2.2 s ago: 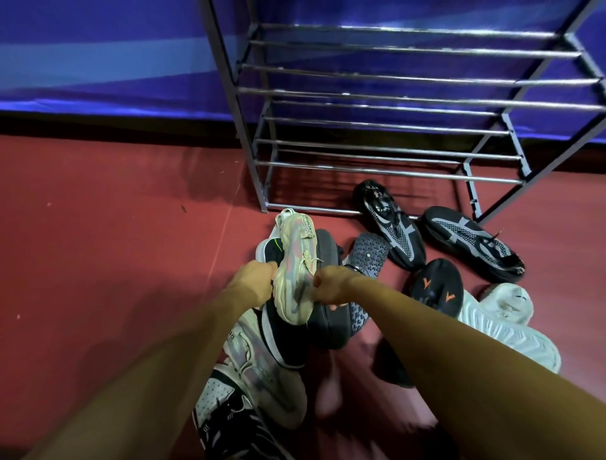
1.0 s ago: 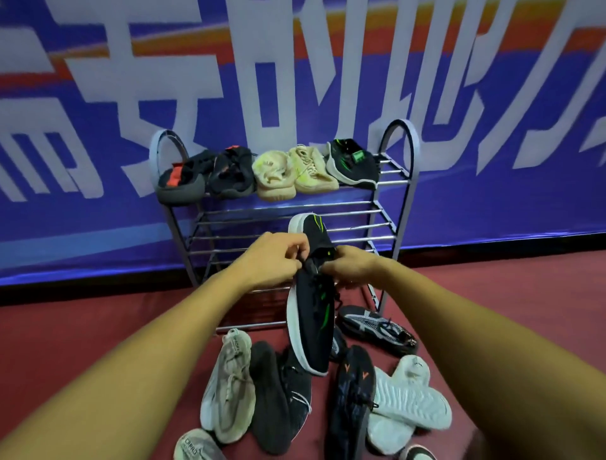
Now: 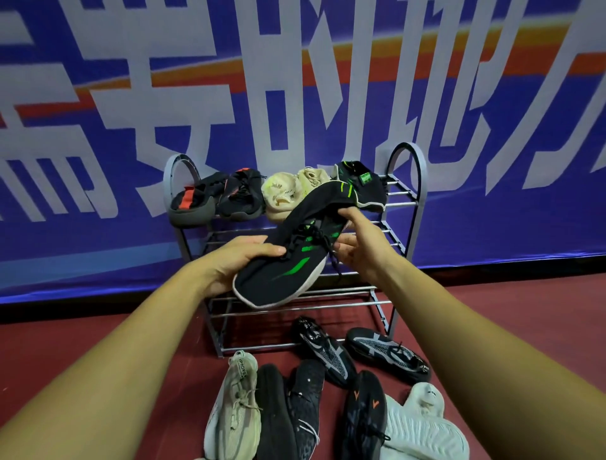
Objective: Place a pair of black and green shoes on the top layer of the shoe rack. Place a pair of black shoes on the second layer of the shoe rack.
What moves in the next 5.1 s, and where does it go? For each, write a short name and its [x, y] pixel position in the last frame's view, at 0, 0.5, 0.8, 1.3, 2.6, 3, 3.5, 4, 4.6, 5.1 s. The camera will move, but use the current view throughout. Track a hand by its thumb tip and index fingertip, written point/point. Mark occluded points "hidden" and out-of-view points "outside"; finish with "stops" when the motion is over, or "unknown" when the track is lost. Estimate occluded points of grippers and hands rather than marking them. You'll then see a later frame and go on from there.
black and green sneaker: [295, 248] [298, 214] [305, 197] [318, 192] [388, 181] [398, 187] [393, 187] [398, 184] stops
left hand: [286, 255]/[290, 256] [229, 195]/[263, 206] [269, 197]/[278, 205] [298, 200]/[296, 192] [405, 197]/[382, 179] [406, 197]/[388, 176] [382, 211]/[384, 198] [338, 259]/[340, 250] [277, 365]/[278, 351] [265, 421]/[270, 405]
right hand: [336, 212]/[334, 224] [357, 206]/[355, 212] [361, 212]/[358, 220] [348, 217]/[355, 211] [408, 189]/[414, 200] [410, 196]/[419, 204] [405, 197]/[416, 203] [374, 248]/[386, 248] [303, 348]/[313, 351] [284, 409]/[292, 411]

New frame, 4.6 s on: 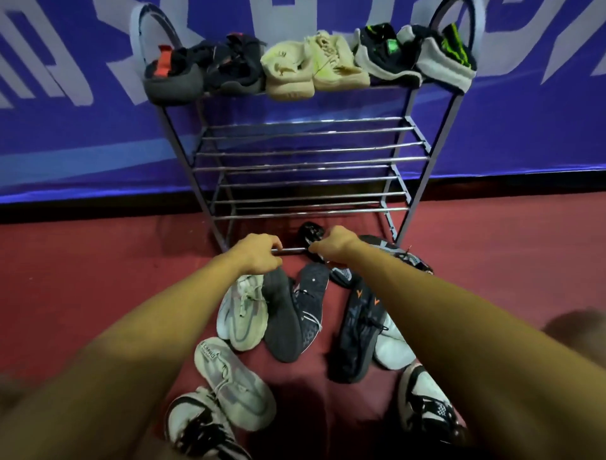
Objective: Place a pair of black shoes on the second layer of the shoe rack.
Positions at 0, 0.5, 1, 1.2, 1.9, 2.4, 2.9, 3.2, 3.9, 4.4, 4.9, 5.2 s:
black sneaker with orange marks: [281, 315] [278, 309] [280, 310] [278, 305] [272, 212] [284, 212] [272, 193] [247, 174] [224, 148] [217, 146] stops
left hand: [282, 263]/[282, 250] [271, 312]/[275, 299] [275, 330]/[279, 314] [262, 321]/[275, 303] [261, 198]/[250, 207] [264, 204]/[259, 200] [255, 210]/[256, 209] [230, 188]/[236, 193] [212, 158]/[206, 147] [201, 157]/[200, 154] [194, 162]/[195, 159] [217, 189]/[206, 187]
right hand: [309, 248]/[319, 251] [289, 303]/[297, 305] [290, 324]/[298, 321] [286, 308]/[293, 308] [303, 191]/[300, 200] [291, 195]/[302, 206] [286, 167]/[295, 186] [248, 196]/[251, 193] [218, 195]/[239, 154] [210, 180]/[229, 157] [210, 182]/[224, 161] [237, 183]/[245, 169]

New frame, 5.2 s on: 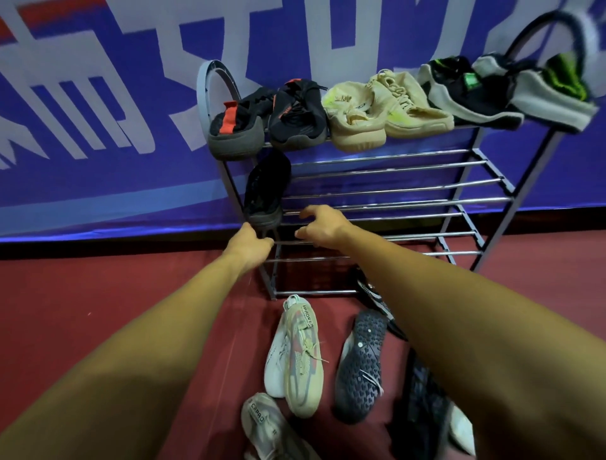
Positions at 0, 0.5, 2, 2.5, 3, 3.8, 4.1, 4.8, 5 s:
black sneaker with orange marks: [423, 408] [423, 408] [421, 376] [417, 313] [394, 274] [338, 236] [331, 207] [309, 192] [311, 191]
left hand: [273, 239]/[261, 234] [375, 303]/[374, 294] [406, 382]/[399, 357] [366, 291]/[378, 263] [342, 266]/[336, 241] [297, 229]/[297, 234] [293, 221]/[295, 225] [294, 222]/[284, 203] [300, 217]/[279, 198]
right hand: [295, 234]/[302, 216] [397, 304]/[403, 308] [433, 370]/[430, 362] [420, 283]/[415, 262] [407, 245]/[382, 239] [377, 204]/[383, 199] [340, 227]/[351, 243] [322, 221]/[316, 214] [324, 220]/[323, 208]

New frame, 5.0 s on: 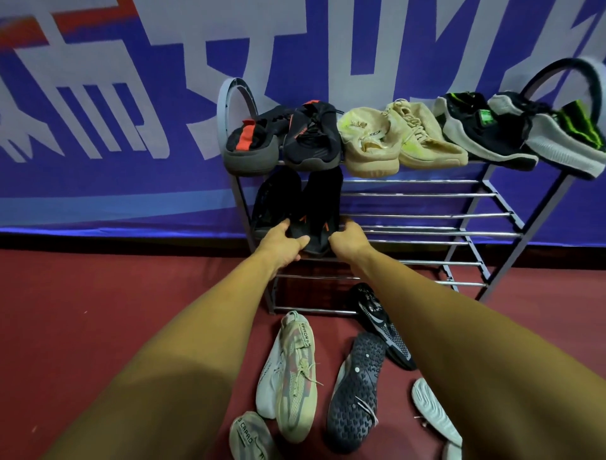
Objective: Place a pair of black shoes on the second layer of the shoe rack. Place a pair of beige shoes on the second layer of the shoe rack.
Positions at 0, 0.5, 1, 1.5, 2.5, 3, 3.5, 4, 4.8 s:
beige sneaker with pastel stripes: [297, 377] [297, 377] [297, 377] [297, 377] [300, 373] [336, 360] [378, 266] [366, 239] [352, 210]
left hand: [307, 235]/[287, 214] [309, 240]/[295, 223] [339, 291]/[335, 275] [313, 352]/[314, 350] [294, 377]/[298, 362] [327, 361]/[334, 345] [362, 274]/[373, 214] [335, 283]/[343, 248] [351, 239]/[335, 230]
right hand: [331, 241]/[330, 229] [322, 234]/[329, 231] [347, 287]/[354, 289] [347, 348]/[353, 350] [310, 384]/[313, 388] [360, 355]/[357, 367] [402, 263]/[399, 269] [396, 237]/[394, 239] [365, 246]/[367, 245]

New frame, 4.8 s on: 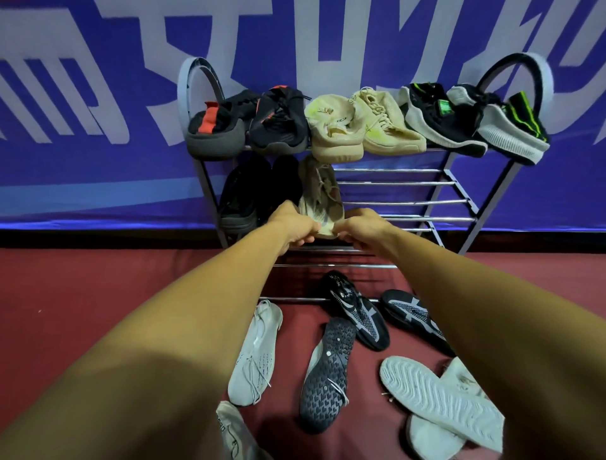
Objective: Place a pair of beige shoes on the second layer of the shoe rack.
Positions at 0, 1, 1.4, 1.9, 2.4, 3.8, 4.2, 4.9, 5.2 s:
beige sneaker with pastel stripes: [239, 434] [239, 434] [239, 434] [239, 434] [239, 434] [299, 441] [350, 340] [372, 279] [374, 260]
left hand: [320, 225]/[304, 216] [291, 268]/[291, 235] [304, 332]/[310, 303] [242, 404]/[259, 369] [242, 446]/[247, 434] [288, 396]/[299, 406] [341, 301]/[349, 309] [367, 248]/[377, 251] [363, 247]/[338, 237]
right hand: [333, 232]/[336, 231] [316, 269]/[326, 247] [319, 317]/[321, 314] [294, 386]/[303, 388] [267, 435]/[272, 437] outside [365, 369]/[378, 363] [373, 284]/[387, 280] [387, 265]/[396, 266]

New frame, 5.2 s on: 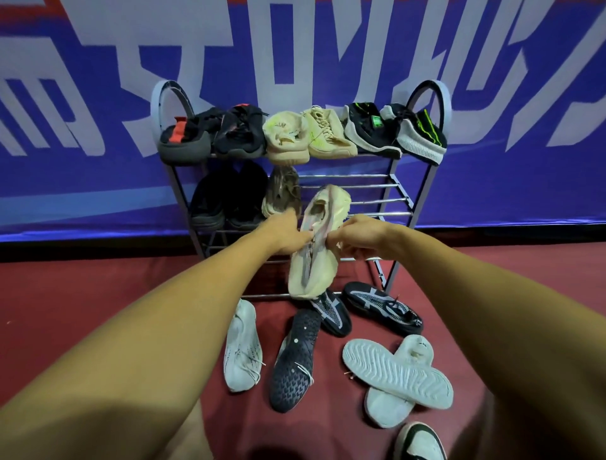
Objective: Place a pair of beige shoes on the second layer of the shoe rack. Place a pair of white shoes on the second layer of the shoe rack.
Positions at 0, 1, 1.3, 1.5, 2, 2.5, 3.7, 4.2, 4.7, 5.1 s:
beige sneaker with pastel stripes: [318, 242] [310, 215] [303, 197] [288, 201] [296, 212] [325, 205] stops
left hand: [311, 233]/[292, 228] [261, 194]/[257, 212] [294, 208]/[288, 228] [298, 196]/[298, 216] [299, 205]/[294, 213] [299, 211]/[296, 217] [291, 218]/[295, 232] [304, 257]/[305, 266] [341, 339]/[340, 333] [359, 372]/[355, 364]
right hand: [329, 246]/[334, 245] [360, 207]/[357, 215] [349, 208]/[343, 214] [326, 218]/[318, 228] [317, 235]/[328, 245] [325, 224]/[330, 230] [321, 215]/[330, 215] [347, 254]/[350, 257] [381, 330]/[387, 335] [404, 365]/[409, 365]

